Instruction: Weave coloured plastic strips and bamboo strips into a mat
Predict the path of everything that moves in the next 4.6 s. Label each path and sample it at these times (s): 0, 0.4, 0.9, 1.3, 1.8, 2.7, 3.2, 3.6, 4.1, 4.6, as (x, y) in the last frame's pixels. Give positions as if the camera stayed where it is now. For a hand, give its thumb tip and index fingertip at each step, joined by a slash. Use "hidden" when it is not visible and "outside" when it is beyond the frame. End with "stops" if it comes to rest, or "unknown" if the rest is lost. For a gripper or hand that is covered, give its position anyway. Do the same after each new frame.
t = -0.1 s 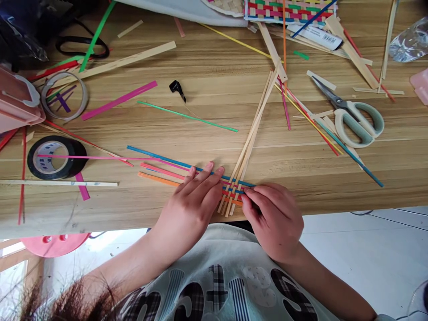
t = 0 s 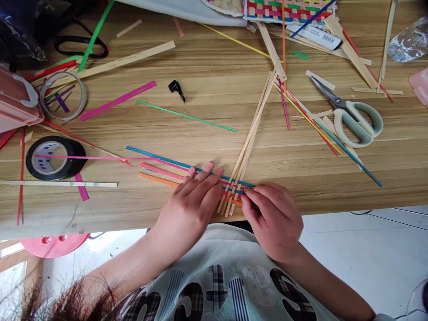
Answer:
left hand: (214, 197)/(223, 189) (214, 196)/(227, 180) (215, 197)/(227, 180) (215, 197)/(227, 181) (211, 198)/(224, 189) (216, 201)/(224, 192) (216, 200)/(225, 191) (217, 200)/(225, 190) (217, 200)/(228, 185) (216, 200)/(228, 188)
right hand: (246, 195)/(244, 193) (245, 194)/(244, 184) (246, 195)/(243, 188) (246, 195)/(242, 190) (241, 200)/(241, 198) (238, 204)/(241, 199) (238, 201)/(240, 203) (240, 200)/(241, 202) (240, 201)/(241, 195) (241, 200)/(240, 195)

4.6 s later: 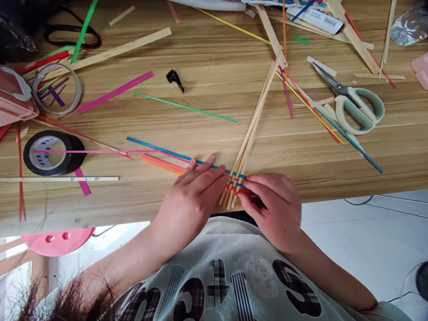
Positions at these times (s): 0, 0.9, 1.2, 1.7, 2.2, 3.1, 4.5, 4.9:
partly woven mat of bamboo and coloured strips: (234, 179) (234, 180) (234, 179) (234, 181) (234, 180) (231, 183) (215, 168) (215, 168)
wide green plastic strip: (84, 28) (84, 28) (84, 28) (84, 28) (84, 28) (84, 28) (84, 28) (60, 24)
left hand: (219, 191)/(231, 178) (218, 191)/(228, 179) (218, 192)/(229, 176) (218, 191)/(228, 176) (221, 191)/(228, 178) (198, 201)/(197, 171) (147, 221)/(160, 200) (121, 241)/(143, 228)
right hand: (244, 190)/(243, 185) (243, 190)/(244, 186) (242, 191)/(243, 182) (243, 191)/(244, 181) (242, 190)/(242, 183) (241, 209)/(237, 193) (189, 114)/(189, 115) (60, 34)/(55, 8)

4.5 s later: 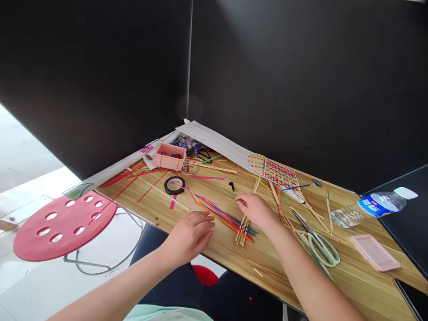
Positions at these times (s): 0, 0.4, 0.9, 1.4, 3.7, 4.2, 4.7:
partly woven mat of bamboo and coloured strips: (243, 227) (243, 227) (243, 227) (243, 227) (246, 227) (246, 224) (247, 206)
wide green plastic strip: (211, 160) (206, 156) (225, 145) (234, 188) hidden hidden (305, 206)
left hand: (210, 232)/(218, 227) (192, 236)/(201, 237) (184, 222)/(193, 223) (209, 199)/(209, 200) (249, 219)/(249, 209) (250, 216)/(249, 214) (250, 197)/(247, 196)
right hand: (237, 201)/(236, 201) (209, 162)/(211, 157) (219, 146)/(222, 142) (229, 178)/(230, 180) unknown

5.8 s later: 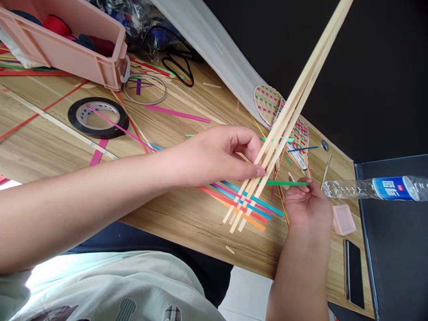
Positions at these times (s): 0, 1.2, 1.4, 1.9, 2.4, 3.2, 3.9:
partly woven mat of bamboo and coloured strips: (245, 198) (244, 209) (243, 209) (241, 211) (240, 206) (234, 194) (234, 198)
wide green plastic strip: (284, 184) (277, 188) (273, 188) (268, 186) (264, 190) (304, 229) (282, 227)
left hand: (265, 176)/(256, 168) (265, 189)/(257, 180) (265, 190)/(258, 180) (270, 192)/(258, 183) (263, 188)/(256, 180) (252, 175)/(246, 171) (247, 179)/(246, 171)
right hand: (307, 181)/(313, 180) (280, 187)/(278, 184) (277, 186)/(276, 184) (269, 185)/(268, 182) (267, 186)/(266, 185) (273, 201)/(286, 206) (258, 202)/(265, 203)

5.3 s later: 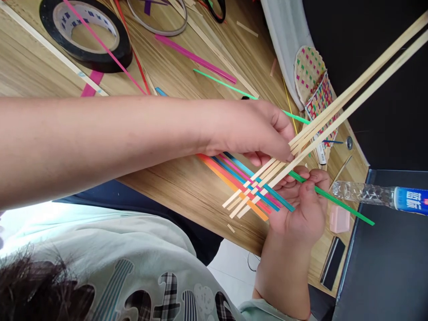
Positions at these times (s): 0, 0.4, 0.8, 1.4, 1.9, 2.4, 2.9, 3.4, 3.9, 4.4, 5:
partly woven mat of bamboo and coloured strips: (254, 185) (250, 183) (248, 180) (244, 175) (254, 174) (248, 174) (254, 183) (260, 191) (258, 194) (258, 198) (249, 179)
wide green plastic strip: (322, 193) (316, 189) (331, 219) (326, 225) (324, 234) (314, 240) (355, 218) (321, 190) (323, 193) (317, 189) (313, 179)
left hand: (286, 156)/(289, 155) (286, 159)/(285, 155) (276, 157)/(274, 147) (270, 154)/(272, 147) (281, 149)/(275, 144) (276, 154)/(273, 150) (287, 150)/(286, 150) (289, 151)/(299, 148) (290, 158)/(299, 154) (289, 159)/(299, 157) (273, 146)/(282, 148)
right hand: (302, 182)/(307, 182) (293, 179)/(298, 180) (288, 187)/(307, 191) (283, 184)/(298, 188) (277, 185)/(295, 185) (271, 189)/(291, 187) (297, 177)/(307, 179) (297, 174)/(299, 175) (295, 175)/(297, 177) (296, 177)/(296, 178) (328, 172)/(318, 177)

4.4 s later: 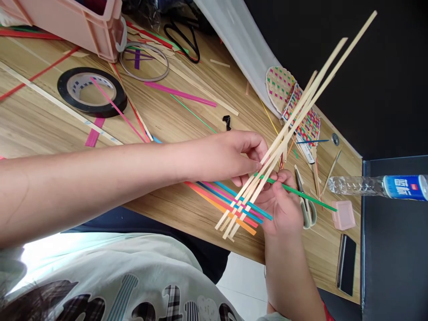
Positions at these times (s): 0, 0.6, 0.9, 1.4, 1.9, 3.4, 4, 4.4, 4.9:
partly woven mat of bamboo and coloured strips: (240, 205) (234, 189) (231, 192) (226, 187) (226, 187) (231, 215) (238, 220) (241, 217) (241, 213)
wide green plastic strip: (293, 191) (292, 181) (286, 186) (275, 168) (251, 173) (212, 185) (213, 189) (214, 190) (211, 189)
left hand: (262, 168)/(266, 167) (249, 158)/(256, 159) (248, 164)/(253, 165) (247, 159)/(250, 150) (218, 231)/(225, 199) (214, 246)/(232, 230) (221, 230)/(239, 218) (228, 222)/(240, 207) (223, 217)/(240, 204)
right hand: (273, 182)/(276, 183) (302, 174)/(296, 179) (273, 176)/(272, 176) (298, 169)/(297, 172) (295, 177)/(296, 176) (261, 216)/(251, 209) (263, 228)/(261, 216) (254, 220)/(255, 206) (252, 218)/(254, 202)

